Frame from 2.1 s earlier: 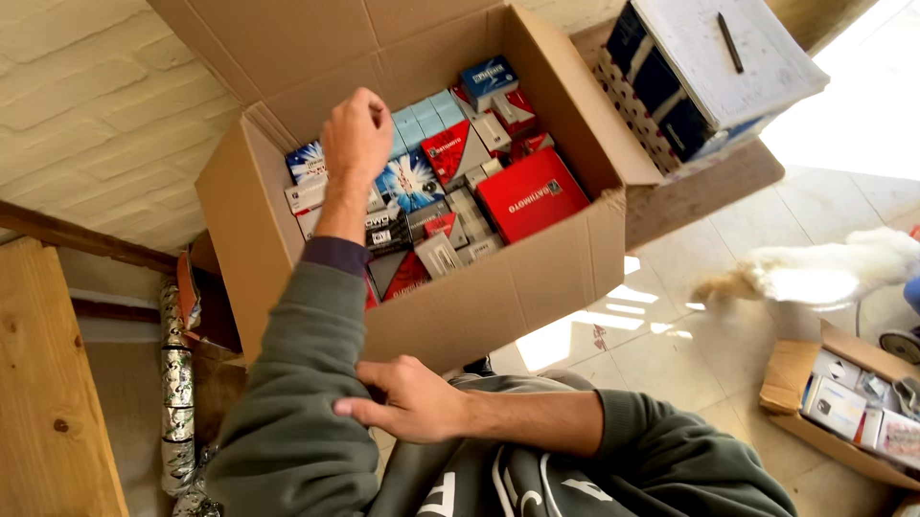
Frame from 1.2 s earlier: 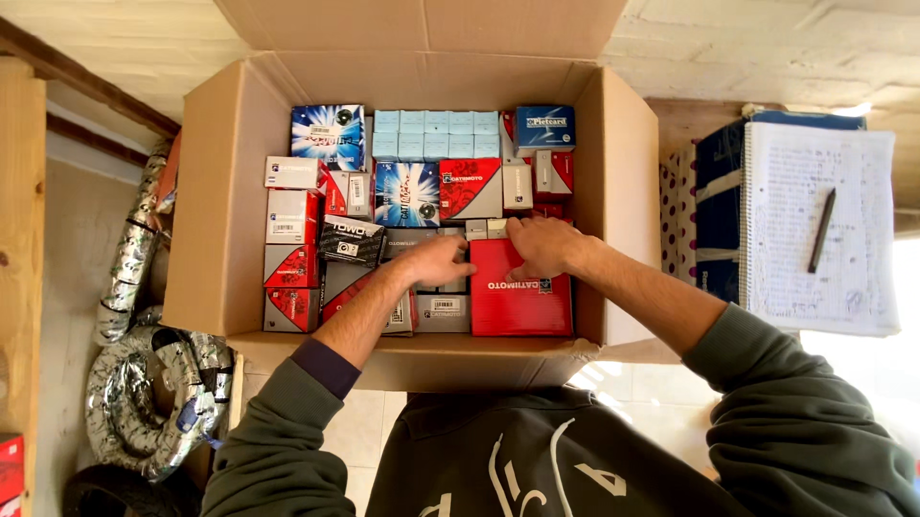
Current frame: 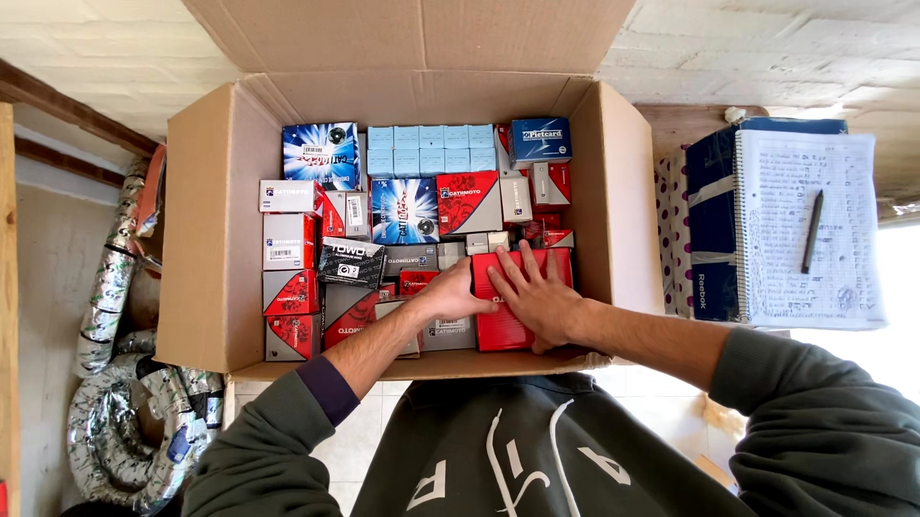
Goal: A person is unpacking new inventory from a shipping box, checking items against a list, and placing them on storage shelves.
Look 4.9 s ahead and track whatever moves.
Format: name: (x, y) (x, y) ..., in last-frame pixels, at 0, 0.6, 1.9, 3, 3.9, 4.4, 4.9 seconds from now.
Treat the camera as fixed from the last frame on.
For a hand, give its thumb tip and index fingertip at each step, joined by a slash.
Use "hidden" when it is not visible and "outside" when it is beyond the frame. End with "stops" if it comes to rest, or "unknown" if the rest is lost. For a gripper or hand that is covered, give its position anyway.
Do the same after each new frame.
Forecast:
large red and grey Catimoto box: (522, 299) (523, 298) (548, 219) (739, 309) (680, 235) (699, 312) (665, 274)
left hand: (510, 308)/(484, 267) (475, 300)/(454, 266) (472, 209)/(548, 221) (659, 301)/(603, 260) (639, 306)/(626, 247) (657, 232)/(550, 230) (548, 217)/(568, 205)
right hand: (544, 351)/(493, 270) (533, 351)/(478, 276) (559, 315)/(525, 166) (865, 293)/(739, 198) (703, 311)/(714, 243) (724, 362)/(802, 301) (836, 320)/(839, 328)

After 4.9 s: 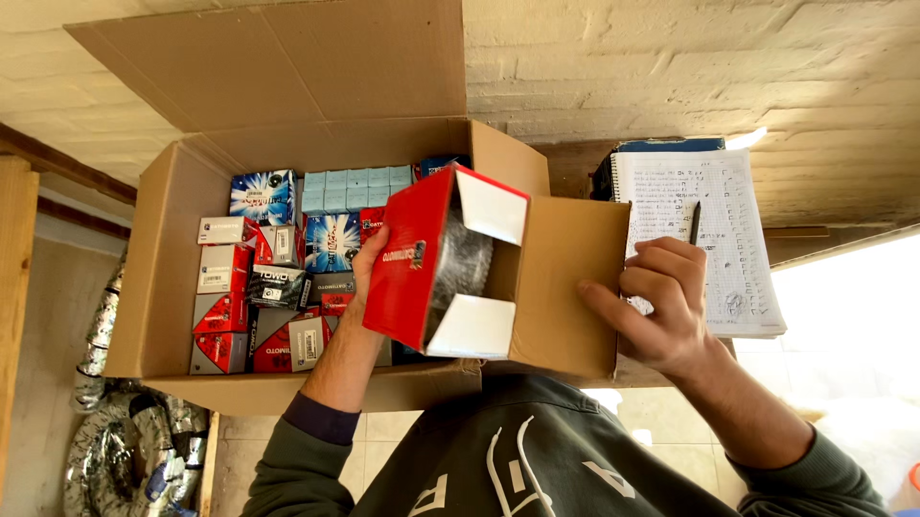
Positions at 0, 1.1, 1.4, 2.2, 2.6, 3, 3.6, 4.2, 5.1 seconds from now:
large red and grey Catimoto box: (448, 263) (464, 269) (341, 251) (369, 294) stops
round metal part in bubble wrap: (463, 261) (487, 247) (495, 242) (476, 251) (470, 228) (454, 227) (479, 250) (472, 253) (477, 240)
left hand: (396, 230)/(422, 221) (418, 264)/(391, 171) (300, 244)/(282, 180) (466, 251)/(463, 208) (446, 210)/(458, 210) (428, 213)/(441, 200) (470, 284)/(464, 212) (479, 281)/(471, 221) (477, 274)/(460, 226)
right hand: (583, 293)/(583, 300) (478, 295)/(490, 281) (515, 260)/(507, 271) (503, 255)/(513, 244) (487, 251)/(498, 230) (476, 294)/(485, 294) (514, 235)/(508, 229) (478, 247)/(488, 247) (481, 259)/(502, 251)

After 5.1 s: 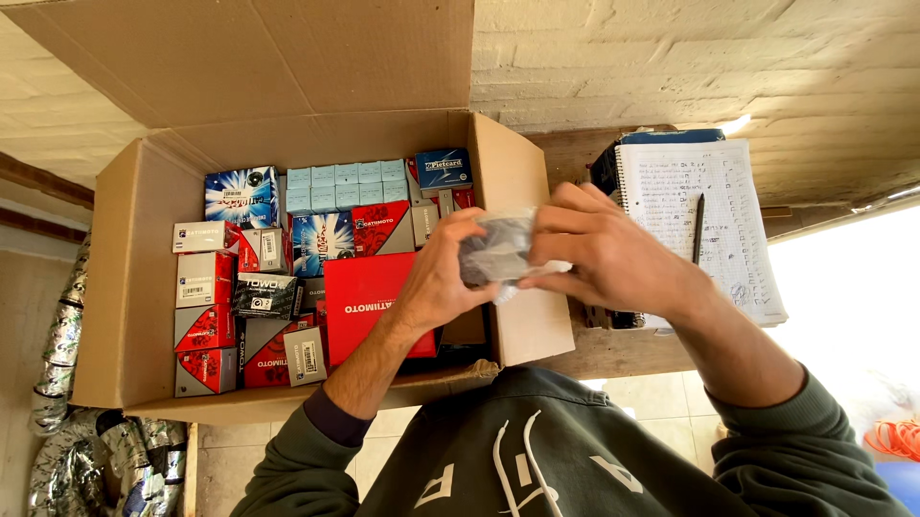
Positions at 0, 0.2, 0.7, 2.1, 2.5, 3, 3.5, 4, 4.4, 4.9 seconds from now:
round metal part in bubble wrap: (506, 253) (496, 262) (501, 253) (503, 261) (507, 269) (504, 269) (500, 268) (528, 243) (513, 247) (522, 264)
left hand: (499, 285)/(483, 237) (486, 291)/(471, 230) (491, 290)/(508, 255) (432, 279)/(436, 272) (511, 322)/(516, 283) (483, 292)/(499, 288) (440, 286)/(446, 280) (495, 264)/(498, 261) (461, 215)/(461, 208) (511, 244)/(507, 214)
right hand: (519, 277)/(542, 268) (501, 309)/(533, 297) (539, 271)/(535, 251) (557, 275)/(534, 255) (545, 286)/(535, 283) (540, 288)/(554, 241) (546, 288)/(548, 267) (546, 270)/(555, 258) (547, 240)/(548, 232) (542, 256)/(533, 245)

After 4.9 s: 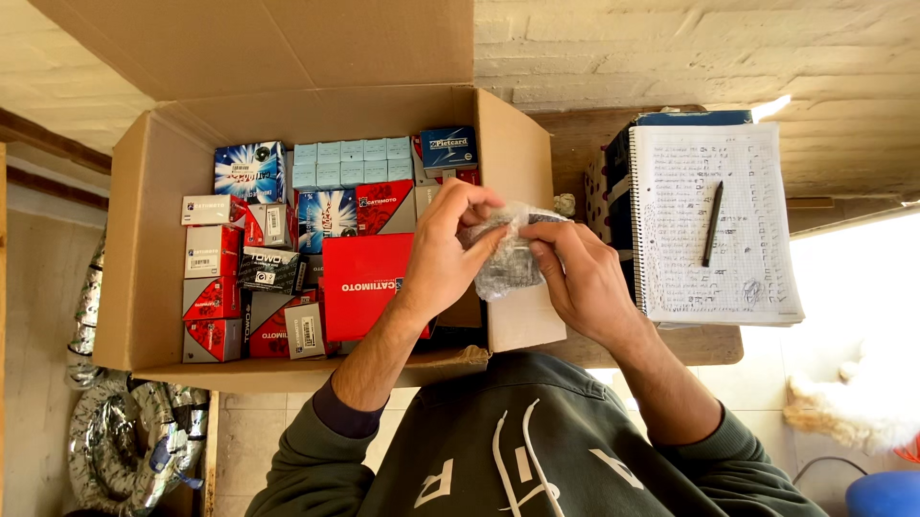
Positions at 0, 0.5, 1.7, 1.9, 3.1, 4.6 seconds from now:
large red and grey Catimoto box: (374, 287) (374, 287) (374, 287) (374, 289) (352, 295) (361, 270)
round metal part in bubble wrap: (513, 250) (511, 258) (508, 245) (522, 240) (363, 232) (354, 281)
left hand: (505, 228)/(500, 197) (508, 283)/(499, 241) (434, 254)/(419, 218) (437, 324)/(432, 283) (334, 226)/(335, 226) (312, 250)/(303, 248)
right hand: (534, 242)/(525, 230) (506, 265)/(513, 238) (506, 275)/(514, 241) (514, 258)/(540, 229) (380, 212)/(391, 212) (409, 321)/(381, 288)

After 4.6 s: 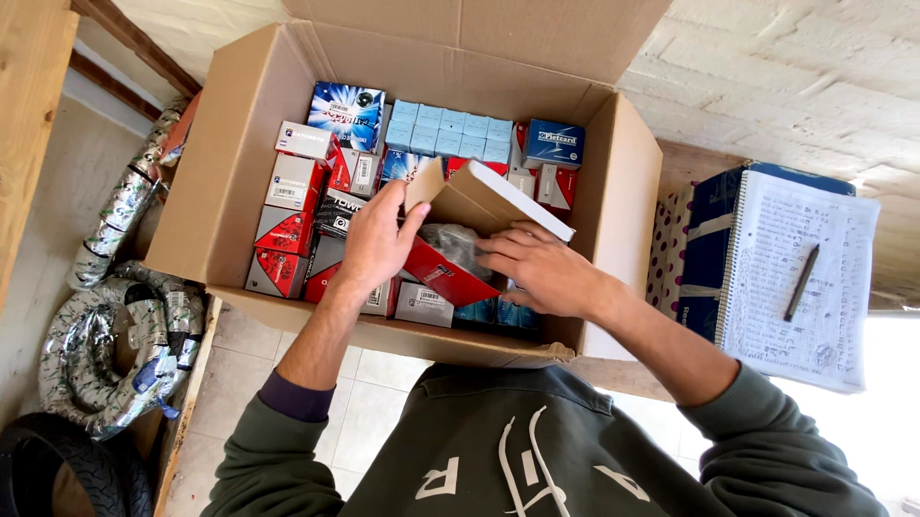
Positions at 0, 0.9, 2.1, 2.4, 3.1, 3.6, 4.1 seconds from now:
large red and grey Catimoto box: (467, 241) (458, 248) (430, 241) (429, 235) (425, 235) (432, 234) (650, 257)
left hand: (428, 209)/(415, 205) (426, 270)/(427, 243) (411, 247)/(411, 220) (407, 233)/(393, 213) (406, 213)/(402, 221) (410, 246)/(417, 199) (621, 236)/(640, 144)
right hand: (503, 303)/(484, 264) (516, 285)/(537, 282) (426, 291)/(453, 232) (424, 270)/(442, 215) (420, 277)/(439, 206) (446, 265)/(451, 189) (680, 256)/(645, 180)

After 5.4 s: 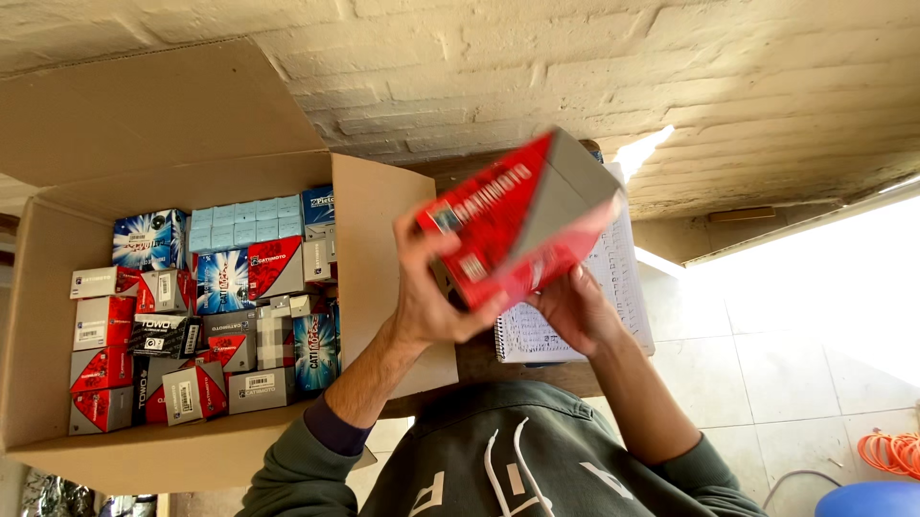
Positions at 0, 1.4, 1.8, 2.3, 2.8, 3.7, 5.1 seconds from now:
large red and grey Catimoto box: (517, 223) (469, 253) (470, 271) (491, 254) (469, 238) (453, 232) (408, 191)
black pen: (567, 257) (567, 257) (567, 257) (567, 257) (567, 257) (617, 268) (613, 190)
left hand: (495, 286)/(432, 219) (351, 230)/(412, 193) (406, 337)/(407, 204) (466, 303)/(422, 216) (459, 274)/(399, 200) (440, 250)/(381, 203) (408, 219)/(338, 188)
right hand: (575, 259)/(539, 234) (526, 307)/(573, 237) (516, 348)/(548, 289) (543, 285)/(604, 211) (591, 251)/(568, 248) (603, 254)/(598, 246) (615, 173)/(583, 176)

